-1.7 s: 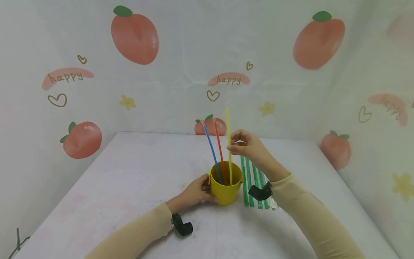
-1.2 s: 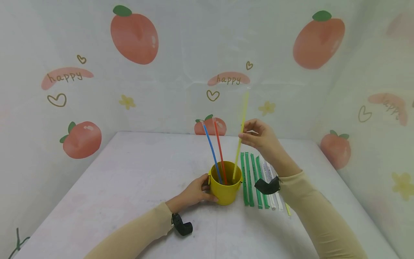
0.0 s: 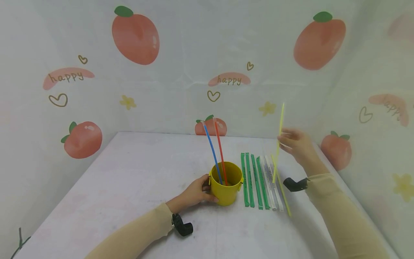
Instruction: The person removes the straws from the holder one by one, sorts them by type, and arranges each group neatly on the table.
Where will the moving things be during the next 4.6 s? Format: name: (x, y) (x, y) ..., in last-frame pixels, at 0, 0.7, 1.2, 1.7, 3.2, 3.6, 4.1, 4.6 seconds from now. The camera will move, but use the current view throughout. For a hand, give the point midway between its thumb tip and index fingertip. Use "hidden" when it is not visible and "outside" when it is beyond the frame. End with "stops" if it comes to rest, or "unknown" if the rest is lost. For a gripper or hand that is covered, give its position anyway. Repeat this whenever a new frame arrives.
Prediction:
yellow wrapped straw: (279, 142) (285, 165) (290, 176) (291, 182) (287, 183) stops
right hand: (280, 135) (282, 156) (287, 164) (288, 170) (284, 173) stops

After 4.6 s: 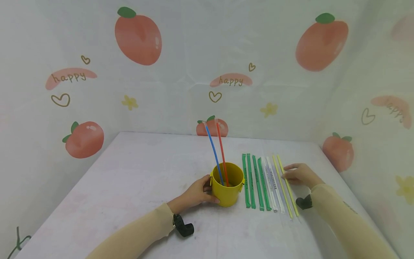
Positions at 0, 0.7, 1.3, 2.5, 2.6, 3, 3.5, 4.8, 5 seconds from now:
yellow wrapped straw: (288, 185) (287, 185) (287, 185) (286, 185) (286, 185) (286, 185) (285, 184) (281, 171) (281, 171)
right hand: (285, 175) (284, 174) (285, 174) (284, 175) (283, 175) (284, 175) (284, 174) (252, 133) (241, 137)

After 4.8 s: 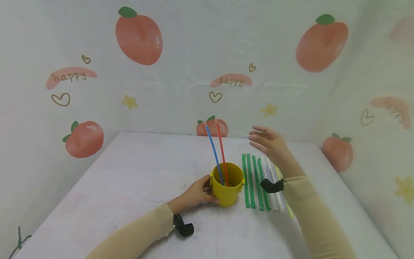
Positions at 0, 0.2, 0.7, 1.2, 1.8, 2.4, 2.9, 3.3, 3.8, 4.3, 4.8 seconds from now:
red wrapped straw: (223, 153) (223, 153) (223, 153) (223, 153) (222, 152) (223, 153) (228, 152) (234, 146) (249, 137) (267, 134) (278, 140)
right hand: (252, 133) (241, 138) (225, 145) (220, 150) (219, 154) (219, 155) (224, 151) (232, 141) (249, 126) (270, 122) (280, 128)

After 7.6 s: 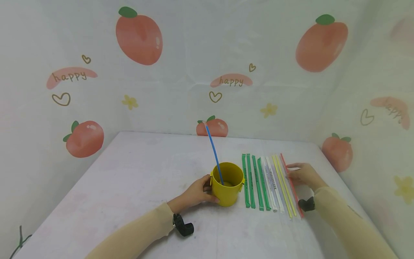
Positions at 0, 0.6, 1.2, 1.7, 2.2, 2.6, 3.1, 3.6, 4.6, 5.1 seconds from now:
red wrapped straw: (292, 185) (291, 185) (289, 185) (290, 185) (291, 185) (291, 185) (292, 185) (291, 185) (291, 185) (288, 174)

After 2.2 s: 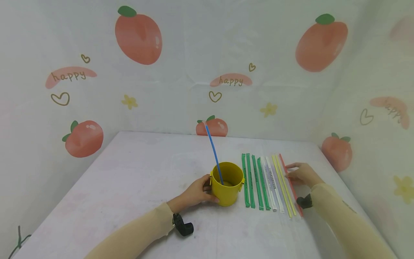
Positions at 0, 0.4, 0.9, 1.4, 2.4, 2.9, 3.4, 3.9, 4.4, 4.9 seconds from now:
right hand: (287, 174) (288, 174) (288, 175) (289, 174) (289, 173) (286, 165) (263, 146) (236, 145) (223, 147) (217, 148)

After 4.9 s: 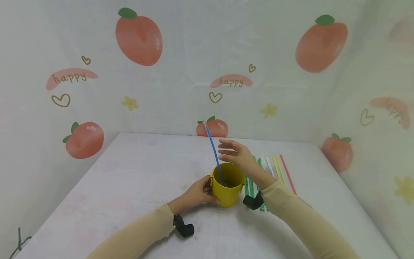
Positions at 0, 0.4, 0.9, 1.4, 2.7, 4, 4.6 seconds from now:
blue wrapped straw: (215, 154) (215, 154) (216, 154) (214, 154) (219, 151) (263, 136) (283, 141)
right hand: (217, 149) (214, 152) (213, 153) (213, 155) (217, 152) (270, 122) (286, 127)

